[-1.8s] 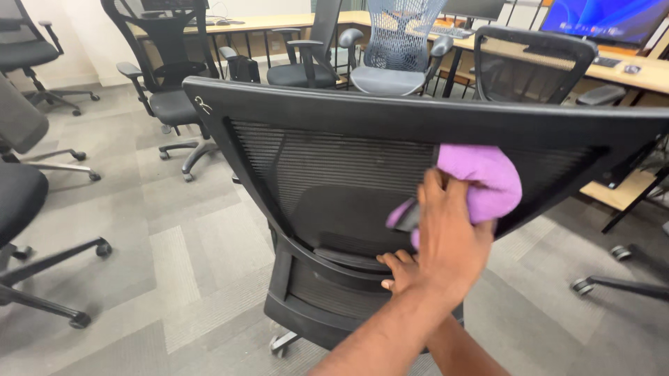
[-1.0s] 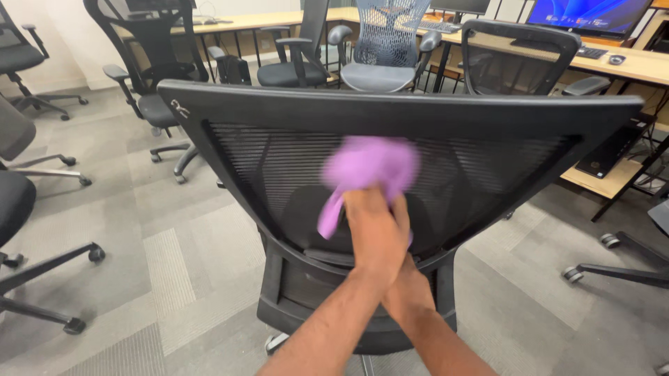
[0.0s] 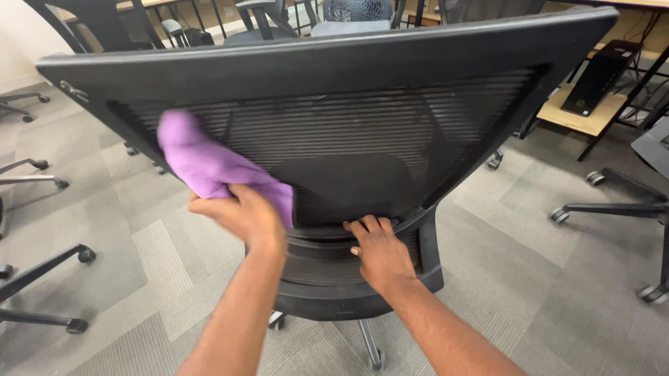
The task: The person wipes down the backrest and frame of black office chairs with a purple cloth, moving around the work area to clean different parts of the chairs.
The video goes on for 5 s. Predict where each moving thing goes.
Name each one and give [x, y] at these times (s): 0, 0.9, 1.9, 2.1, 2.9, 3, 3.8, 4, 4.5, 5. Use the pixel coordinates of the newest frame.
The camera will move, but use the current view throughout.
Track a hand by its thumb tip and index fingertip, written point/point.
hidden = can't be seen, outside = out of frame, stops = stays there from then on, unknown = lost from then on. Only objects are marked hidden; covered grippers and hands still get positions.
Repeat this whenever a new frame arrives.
purple cloth: [217, 169] [272, 126] [124, 176] [80, 98] [184, 168] [231, 206] [378, 215] [350, 231] [420, 223] [403, 178]
left hand: [244, 174]/[216, 180] [274, 163]/[288, 119] [107, 169]/[71, 164] [90, 119]/[45, 100] [159, 168]/[161, 172] [205, 200]/[206, 213] [313, 261]/[292, 215] [307, 264]/[297, 227] [316, 278]/[300, 233] [359, 278]/[353, 234]
right hand: [356, 252]/[347, 223] [350, 249]/[342, 220] [342, 251]/[336, 222] [342, 252]/[335, 223] [343, 251]/[337, 222] [344, 251]/[338, 222] [375, 227]/[382, 199] [337, 254]/[331, 230] [438, 253]/[417, 218] [409, 209]/[394, 173]

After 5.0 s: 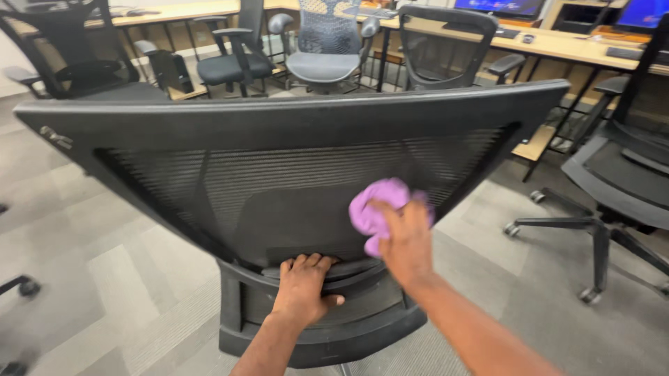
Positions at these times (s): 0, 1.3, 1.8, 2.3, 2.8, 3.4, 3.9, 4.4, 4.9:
purple cloth: [378, 209] [371, 242] [392, 195] [424, 171] [385, 198] [381, 199] [369, 221] [368, 238] [374, 236]
right hand: [384, 237]/[371, 205] [396, 242]/[376, 226] [410, 203]/[401, 193] [428, 180]/[438, 165] [409, 211]/[399, 193] [405, 209]/[397, 194] [393, 225]/[382, 210] [389, 240]/[373, 226] [395, 242]/[384, 219]

